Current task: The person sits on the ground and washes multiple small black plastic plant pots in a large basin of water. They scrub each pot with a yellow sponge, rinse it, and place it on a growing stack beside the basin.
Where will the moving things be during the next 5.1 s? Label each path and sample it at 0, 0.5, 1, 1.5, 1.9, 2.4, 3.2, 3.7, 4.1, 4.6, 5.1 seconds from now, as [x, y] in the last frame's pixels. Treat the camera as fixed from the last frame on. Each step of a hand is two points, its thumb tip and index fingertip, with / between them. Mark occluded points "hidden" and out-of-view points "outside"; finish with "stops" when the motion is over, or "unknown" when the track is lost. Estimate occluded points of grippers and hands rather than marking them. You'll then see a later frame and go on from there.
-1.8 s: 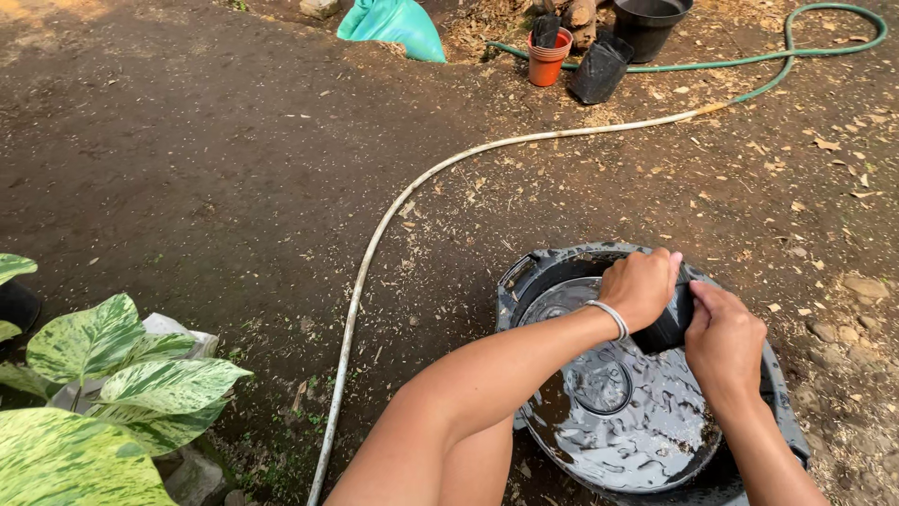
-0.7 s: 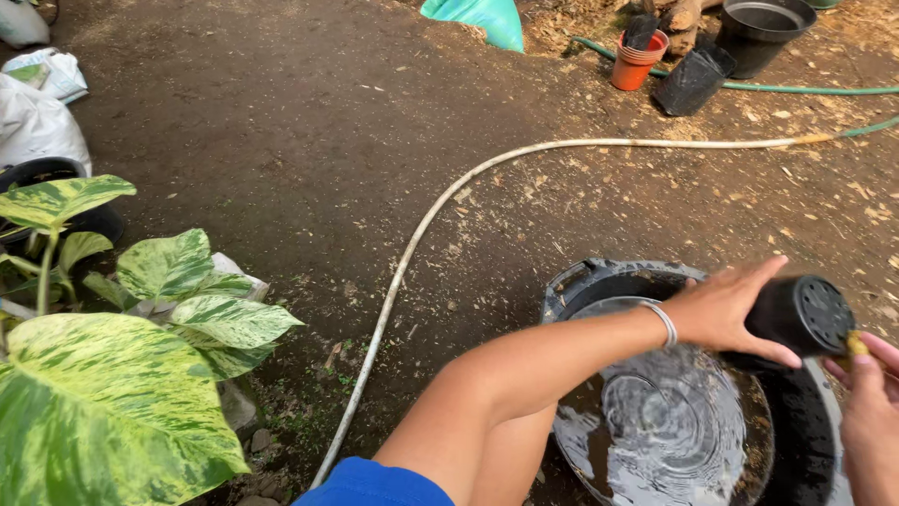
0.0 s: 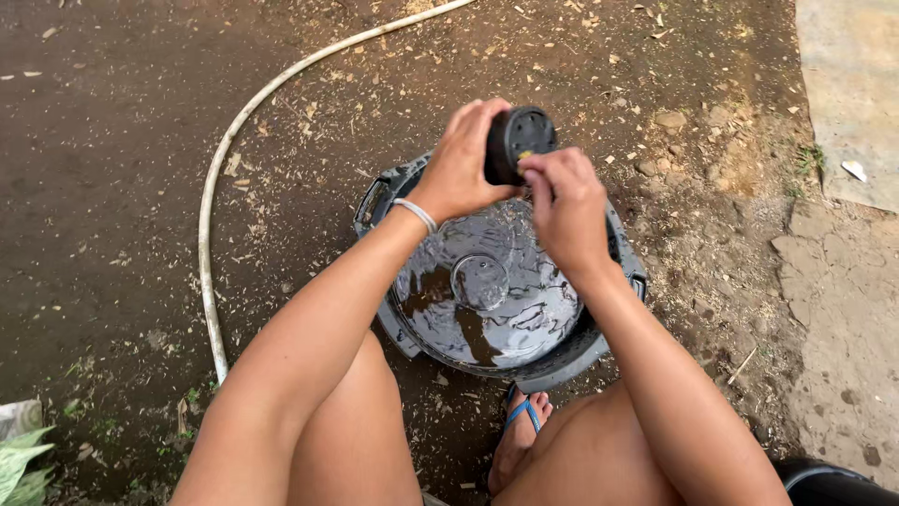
small black plastic plant pot: [518, 145] [505, 131] [478, 150] [502, 139] [498, 122] [494, 123] [500, 131] [512, 137] [507, 151] [434, 150] [417, 210]
small yellow sponge: [525, 159] [541, 150] [557, 141] [527, 157] [508, 151] [507, 153] [506, 155] [474, 183] [472, 196] [558, 187] [525, 212]
left hand: [520, 195]/[509, 111] [515, 172]/[479, 91] [444, 94]/[486, 131] [480, 103]/[503, 136] [470, 85]/[493, 121] [487, 106]/[475, 117] [466, 99]/[503, 133] [461, 97]/[509, 133] [474, 106]/[506, 135] [454, 147]/[405, 125] [435, 223]/[398, 178]
right hand: [533, 172]/[528, 163] [547, 167]/[542, 160] [564, 156]/[567, 139] [534, 175]/[532, 157] [518, 164]/[520, 153] [482, 181]/[472, 167] [524, 154]/[510, 157] [486, 191]/[478, 179] [477, 201]/[479, 191] [557, 194]/[572, 202] [496, 261]/[509, 254]

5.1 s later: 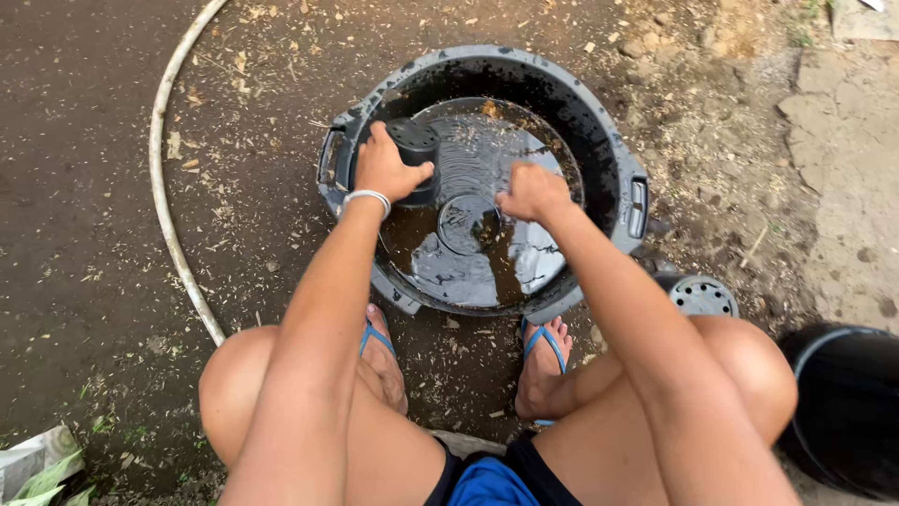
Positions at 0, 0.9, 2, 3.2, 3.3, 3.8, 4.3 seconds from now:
small black plastic plant pot: [410, 157] [427, 167] [489, 169] [459, 44] [458, 41] [502, 83] [576, 131]
small yellow sponge: [529, 136] [489, 176] hidden hidden hidden [623, 79] hidden
left hand: [432, 168]/[381, 126] [449, 177]/[408, 172] [511, 184]/[449, 121] outside/[439, 44] [448, 3]/[432, 38] [489, 45]/[461, 76] [598, 168]/[537, 48]
right hand: [505, 194]/[517, 184] [474, 174]/[482, 162] [518, 134]/[525, 126] [556, 125]/[589, 129] [561, 116]/[565, 97] [651, 11]/[679, 7] [551, 130]/outside

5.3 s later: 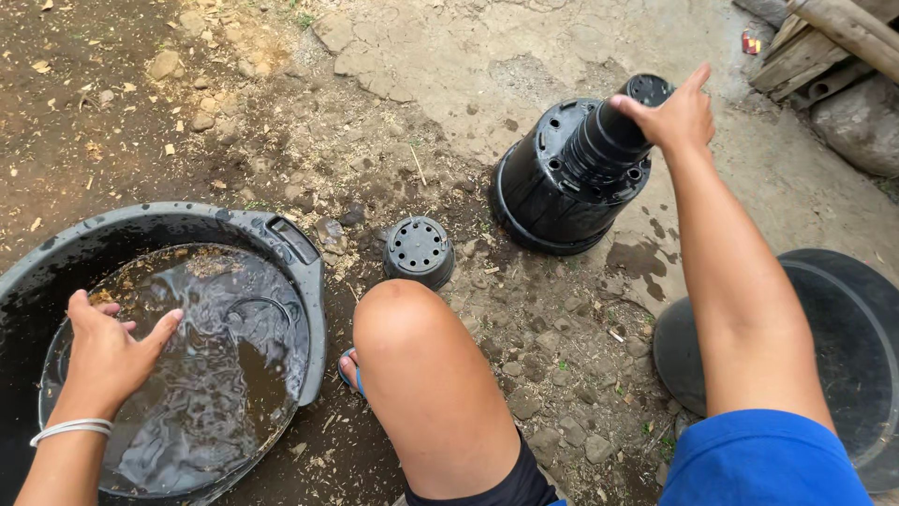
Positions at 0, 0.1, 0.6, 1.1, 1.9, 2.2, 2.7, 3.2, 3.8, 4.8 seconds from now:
small black plastic plant pot: [258, 323] [258, 323] [258, 323] [258, 323] [179, 342] [123, 354] [42, 369] [70, 367] outside outside
small yellow sponge: hidden hidden hidden hidden hidden hidden hidden hidden [88, 375] outside
left hand: [177, 317]/[76, 292] [184, 323]/[88, 299] [202, 342]/[116, 312] [249, 380]/[207, 358] [149, 333]/[167, 332] [101, 351]/[88, 353] [111, 366]/[95, 363] [9, 365]/[40, 366] outside outside
right hand: [615, 100]/[719, 60] [610, 109]/[709, 71] [667, 72]/[719, 45] [357, 154]/[359, 112] [158, 307]/[173, 280] [165, 345]/[175, 315] [189, 335]/[195, 311] [176, 347]/[175, 336] [63, 376]/[70, 375] outside

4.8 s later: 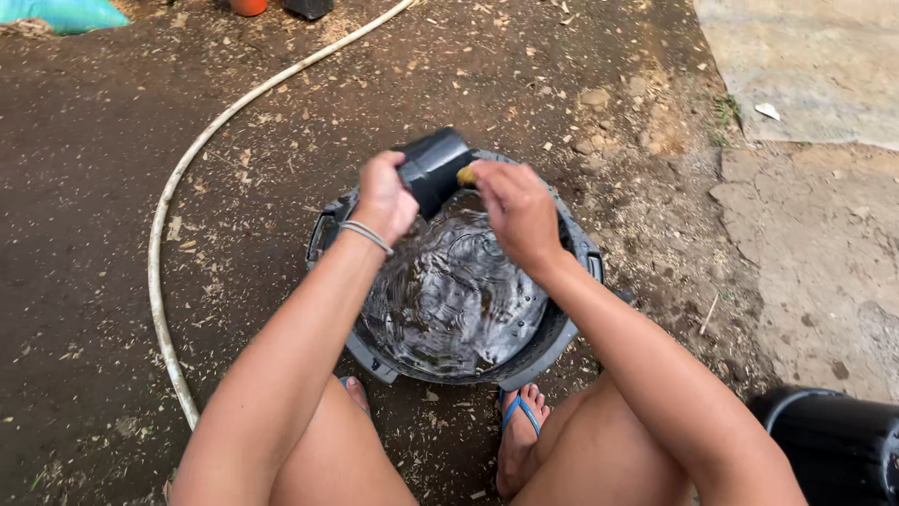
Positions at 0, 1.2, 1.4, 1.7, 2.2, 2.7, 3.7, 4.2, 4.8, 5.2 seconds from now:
small black plastic plant pot: [434, 167] [437, 124] [446, 121] [457, 118] [421, 142] [452, 200] [426, 188] [422, 190] [435, 203] [410, 184]
small yellow sponge: [466, 176] [437, 148] [448, 148] [464, 149] [448, 166] [462, 160] [406, 207] [421, 190] [426, 179] [424, 196]
left hand: [406, 146]/[424, 145] [385, 108]/[398, 108] [402, 98]/[415, 102] [396, 117]/[424, 117] [373, 143]/[403, 143] [418, 154]/[431, 174] [396, 155]/[402, 170] [392, 154]/[396, 169] [412, 158]/[417, 175] [370, 152]/[370, 158]
right hand: [482, 188]/[475, 174] [434, 168]/[444, 162] unknown

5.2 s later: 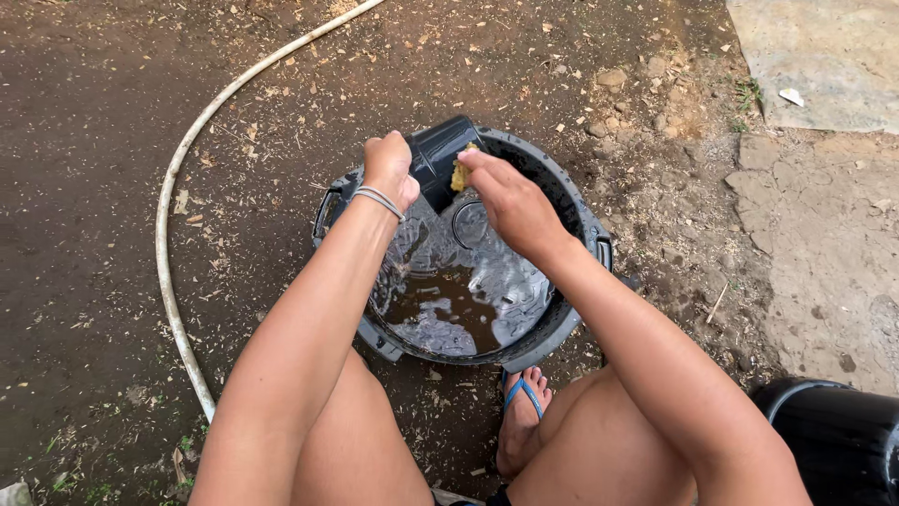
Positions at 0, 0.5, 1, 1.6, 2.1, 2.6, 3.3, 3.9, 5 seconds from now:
small black plastic plant pot: [441, 160] [454, 157] [482, 162] [477, 160] [465, 133] [487, 161] [471, 160] [460, 192] [480, 257]
small yellow sponge: [462, 171] [476, 146] [513, 132] [533, 124] [520, 134] [506, 145] [510, 186] [513, 212] hidden
left hand: [401, 125]/[399, 131] [410, 142]/[419, 131] [444, 138]/[464, 142] [447, 110]/[470, 126] [444, 101]/[456, 130] [442, 120]/[487, 136] [443, 117]/[464, 146] [464, 173]/[421, 165] [493, 250]/[474, 269]
right hand: [483, 182]/[472, 173] [486, 167]/[487, 158] [522, 142]/[519, 133] [543, 139]/[544, 128] [470, 182]/[470, 180] [512, 126]/[513, 122] [496, 170]/[486, 153] [509, 217]/[501, 213] [507, 249]/[513, 245]

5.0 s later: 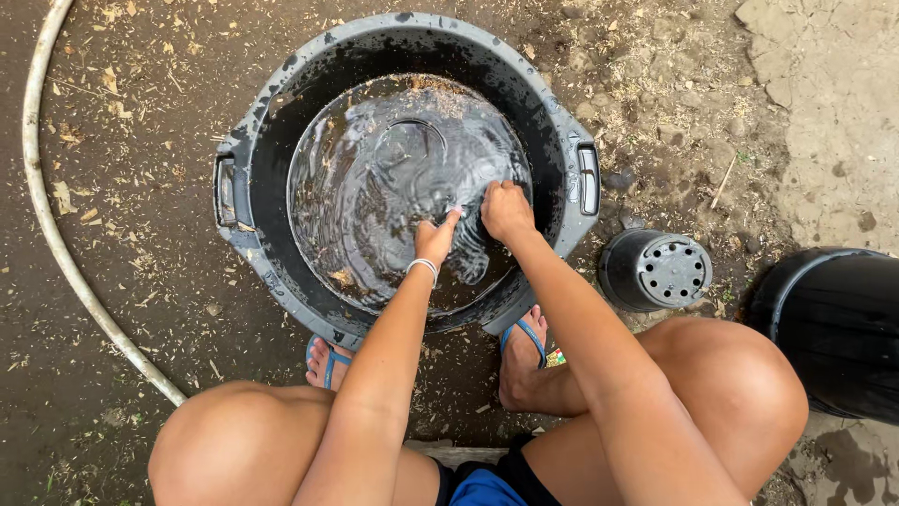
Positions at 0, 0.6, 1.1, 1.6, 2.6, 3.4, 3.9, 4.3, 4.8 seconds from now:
small black plastic plant pot: [452, 211] [440, 209] [537, 193] outside hidden hidden hidden hidden outside
small black plastic plant pot: hidden hidden [452, 276] [452, 276] [448, 272] [371, 160] [403, 208] [422, 243] [417, 235]
left hand: [466, 201]/[447, 225] [467, 215]/[398, 194] [494, 280]/[433, 232] [431, 313]/[414, 281] [442, 256]/[427, 222] [391, 177]/[388, 168] [381, 173]/[387, 174] [391, 210]/[414, 205] [369, 171]/[402, 158]
right hand: [483, 198]/[490, 189] [478, 203]/[498, 196] [553, 246]/[613, 157] outside unknown

